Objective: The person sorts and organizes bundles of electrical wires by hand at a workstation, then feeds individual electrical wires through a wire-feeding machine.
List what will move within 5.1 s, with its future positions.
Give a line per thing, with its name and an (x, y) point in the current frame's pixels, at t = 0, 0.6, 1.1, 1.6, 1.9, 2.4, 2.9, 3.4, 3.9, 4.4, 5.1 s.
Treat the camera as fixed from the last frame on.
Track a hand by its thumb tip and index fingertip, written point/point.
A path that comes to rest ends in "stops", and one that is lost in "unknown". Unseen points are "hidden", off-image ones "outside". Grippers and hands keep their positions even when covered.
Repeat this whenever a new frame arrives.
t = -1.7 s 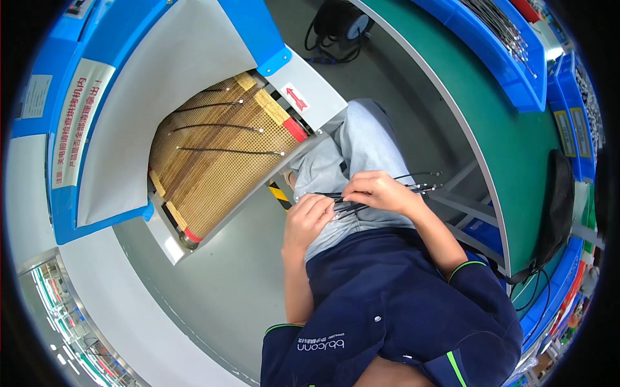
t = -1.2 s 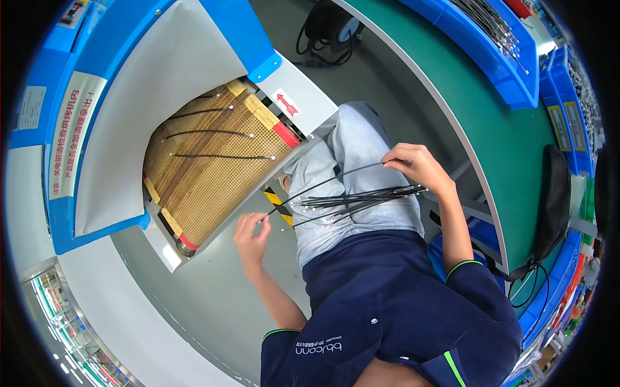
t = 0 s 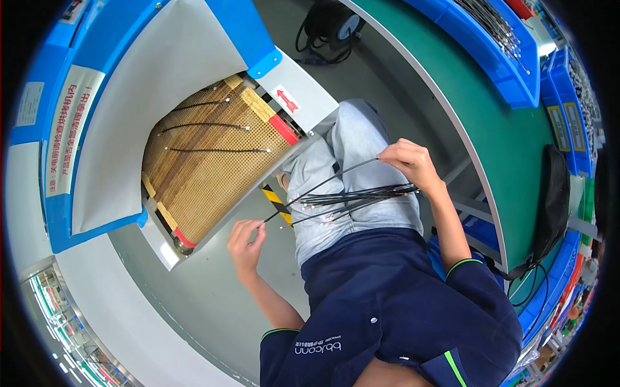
black wire with metal terminals: (319, 184) (319, 186) (320, 186) (319, 188) (318, 193) (316, 196) (313, 198) (259, 182) (227, 158) (223, 149) (223, 149)
right hand: (384, 160)/(382, 155) (383, 162)/(382, 158) (383, 160)/(381, 155) (381, 160)/(379, 155) (379, 167)/(378, 162) (378, 176)/(380, 172) (376, 179)/(379, 174) (335, 171)/(337, 167) (298, 169)/(297, 155) (360, 197)/(361, 191) (341, 203)/(338, 197)

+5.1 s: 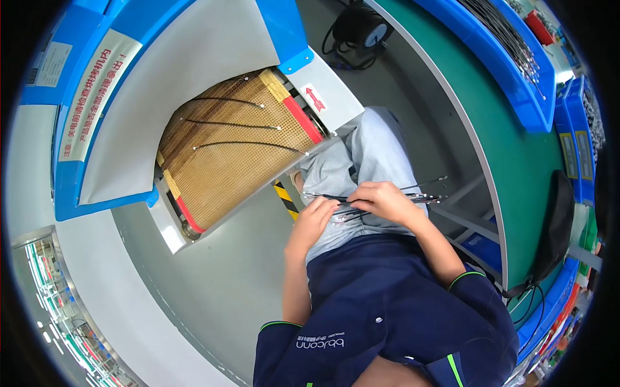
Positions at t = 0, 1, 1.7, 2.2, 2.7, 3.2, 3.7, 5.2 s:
black wire with metal terminals: (383, 193) (392, 182) (383, 192) (380, 194) (378, 192) (369, 179) (332, 186) (316, 193)
left hand: (336, 210)/(336, 203) (337, 208)/(338, 202) (343, 210)/(339, 205) (341, 207)/(339, 202) (341, 212)/(339, 205) (318, 196)/(311, 184) (307, 193)/(309, 187) (286, 199)/(288, 196)
right hand: (356, 205)/(354, 199) (361, 203)/(359, 197) (355, 207)/(353, 202) (354, 208)/(353, 203) (358, 205)/(357, 200) (379, 183)/(378, 178) (380, 181)/(382, 176) (382, 185)/(383, 182)

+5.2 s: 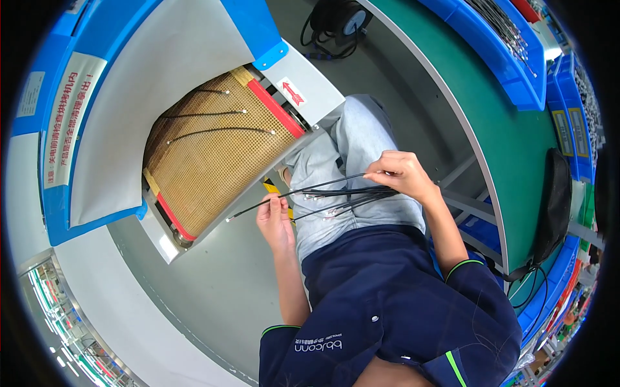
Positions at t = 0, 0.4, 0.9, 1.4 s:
black wire with metal terminals: (302, 190) (286, 186) (221, 150) (227, 148)
left hand: (272, 199)/(274, 195) (256, 196)/(257, 191) (197, 159)/(199, 155) (197, 160)/(199, 156)
right hand: (369, 177)/(370, 173) (363, 183)/(359, 168) (363, 191)/(363, 181) (364, 195)/(364, 187)

